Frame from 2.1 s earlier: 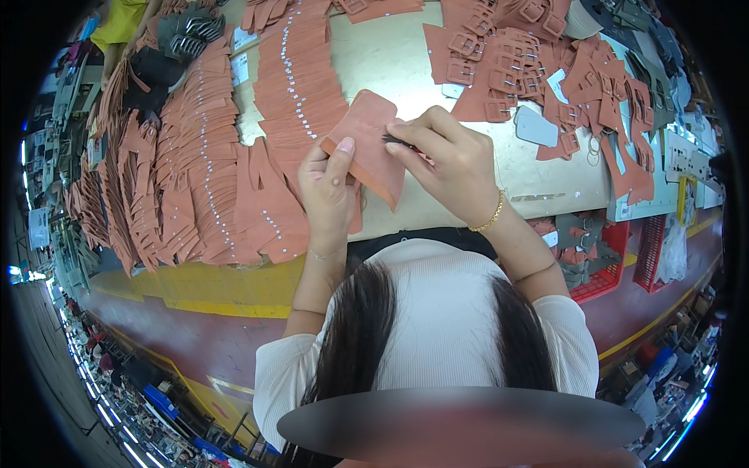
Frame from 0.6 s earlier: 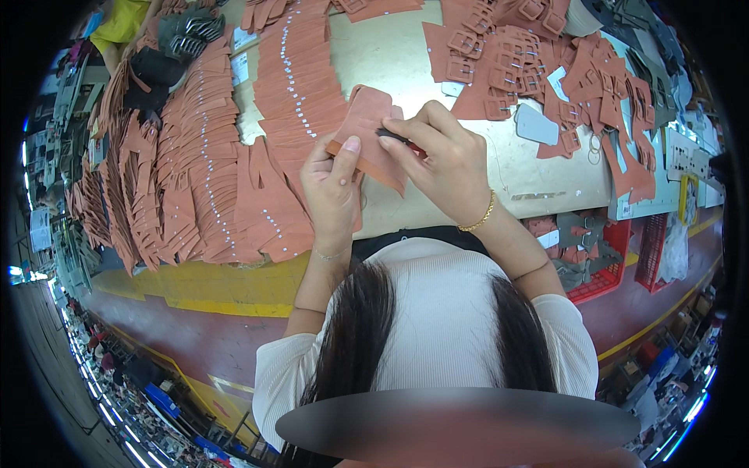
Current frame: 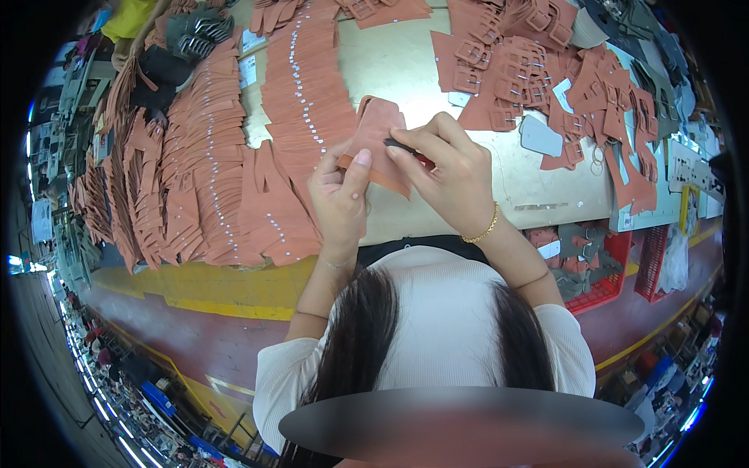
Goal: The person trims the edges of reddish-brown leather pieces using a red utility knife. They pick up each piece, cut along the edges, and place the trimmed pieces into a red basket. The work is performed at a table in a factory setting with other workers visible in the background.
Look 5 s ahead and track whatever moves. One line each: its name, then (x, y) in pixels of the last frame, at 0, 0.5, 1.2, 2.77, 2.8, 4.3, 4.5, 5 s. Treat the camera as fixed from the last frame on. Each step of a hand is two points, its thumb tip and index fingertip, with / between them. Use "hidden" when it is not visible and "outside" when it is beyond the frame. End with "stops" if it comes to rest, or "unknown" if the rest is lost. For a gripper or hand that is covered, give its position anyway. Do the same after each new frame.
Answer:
red-handled thread snips: (410, 152) (411, 153) (406, 152) (401, 147) (401, 147) (428, 144) (415, 156) (414, 155)
reddish-brown tapered leather panel: (379, 144) (386, 145) (383, 141) (379, 167) (379, 167) (402, 170) (400, 177) (399, 177)
leather-covered buckle with strap: hidden (377, 116) hidden hidden hidden (380, 149) stops
left hand: (360, 153)/(360, 137) (375, 155)/(366, 139) (366, 150)/(367, 136) (362, 151)/(372, 153) (363, 151)/(372, 154) (367, 140)/(378, 149) stops
right hand: (397, 152)/(402, 139) (400, 151)/(405, 141) (395, 153)/(399, 137) (396, 149)/(401, 139) (396, 149)/(401, 139) (418, 153)/(421, 132) (409, 161)/(409, 138) (405, 161)/(407, 139)

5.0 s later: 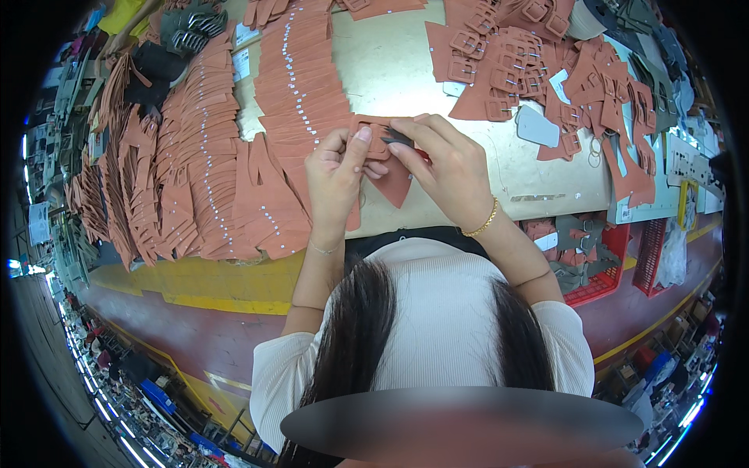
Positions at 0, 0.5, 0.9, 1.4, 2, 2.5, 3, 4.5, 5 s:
red-handled thread snips: (407, 144) (403, 140) (469, 124) (408, 144) (617, 136) (414, 136) (445, 197) (458, 152) (416, 159)
reddish-brown tapered leather panel: (392, 166) (396, 171) (398, 146) (386, 151) (342, 150) (392, 147) (391, 132) (399, 148) (394, 145)
leather-covered buckle with strap: (371, 140) (372, 140) (372, 135) (368, 136) (320, 137) (373, 140) (368, 131) (369, 142) (378, 143)
left hand: (364, 129)/(372, 139) (366, 132)/(375, 146) (358, 124)/(369, 140) (357, 127)/(365, 138) (305, 128)/(315, 143) (364, 127)/(370, 141) (354, 121)/(363, 131) (355, 134)/(361, 142) (373, 135)/(374, 141)
right hand: (399, 150)/(400, 127) (392, 147)/(393, 125) (442, 129)/(436, 108) (383, 150)/(394, 138) (634, 117)/(629, 126) (388, 146)/(394, 126) (426, 217)/(426, 197) (414, 152)/(427, 146) (402, 155)/(399, 143)

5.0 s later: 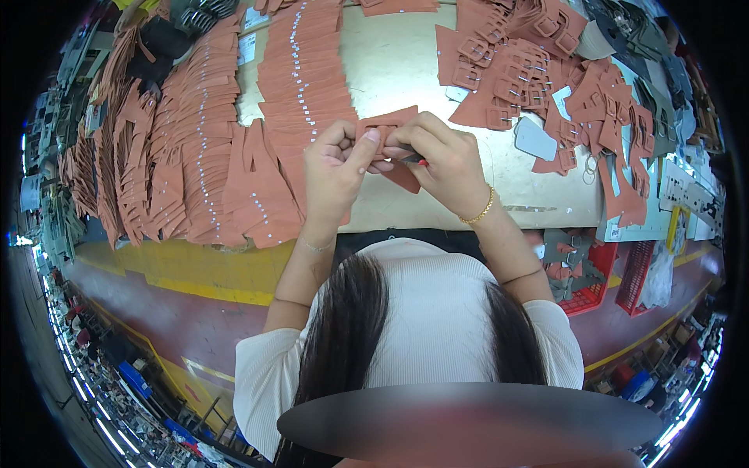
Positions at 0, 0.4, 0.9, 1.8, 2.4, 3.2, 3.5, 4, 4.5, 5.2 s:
red-handled thread snips: (414, 159) (407, 158) (433, 139) (448, 143) (455, 177) (459, 175) (453, 161) (443, 155) (436, 150) (461, 150)
reddish-brown tapered leather panel: (393, 143) (394, 146) (404, 144) (409, 134) (391, 112) (412, 123) (406, 120) (420, 120) (417, 122) (419, 130)
leather-covered buckle with strap: (378, 139) (380, 139) (382, 137) (388, 131) (406, 163) (412, 156) (402, 141) (410, 138) (404, 145) (422, 154)
left hand: (373, 130)/(373, 137) (377, 129)/(375, 130) (375, 124)/(375, 123) (371, 117)/(383, 119) (342, 111)/(373, 118) (399, 146)/(405, 146) (393, 136)/(400, 132) (390, 129)/(408, 133) (379, 128)/(404, 134) (406, 145)/(408, 137)
right hand: (400, 154)/(399, 141) (396, 161)/(397, 140) (407, 133)/(410, 125) (406, 151)/(415, 113) (420, 167)/(421, 159) (434, 153)/(435, 153) (422, 152)/(422, 130) (408, 155)/(425, 128) (404, 153)/(421, 137) (429, 146)/(425, 137)

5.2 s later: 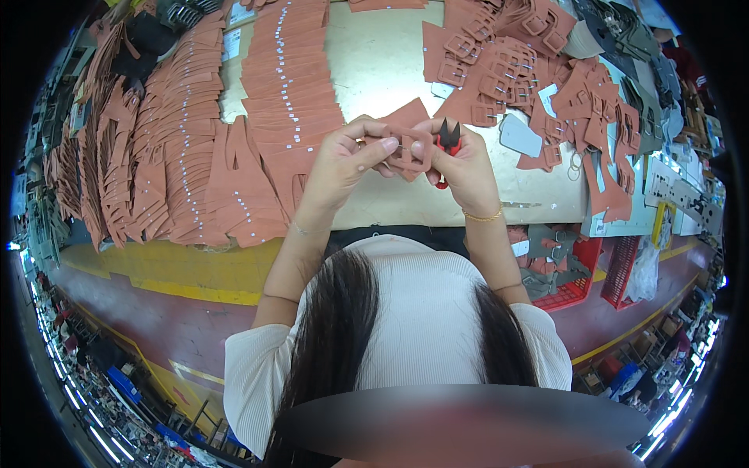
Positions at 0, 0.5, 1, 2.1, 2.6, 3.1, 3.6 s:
red-handled thread snips: (447, 146) (447, 144) (442, 146) (456, 147) (444, 148) (450, 145) (433, 135)
reddish-brown tapered leather panel: (405, 126) (394, 125) (399, 129) (404, 140) (401, 140) (397, 141) (293, 95)
leather-covered buckle with strap: (407, 150) (401, 145) (390, 142) (386, 139) (387, 141) (362, 136) (264, 116)
left hand: (391, 141)/(394, 133) (389, 134)/(390, 131) (382, 129)/(393, 132) (372, 121)/(390, 131) (374, 127)/(390, 136) (354, 124)/(355, 107) (249, 101)/(246, 94)
right hand: (415, 142)/(411, 133) (410, 144)/(413, 125) (408, 145)/(412, 131) (417, 143)/(427, 136) (407, 140)/(422, 140) (411, 153)/(410, 141) (410, 133)/(399, 135)

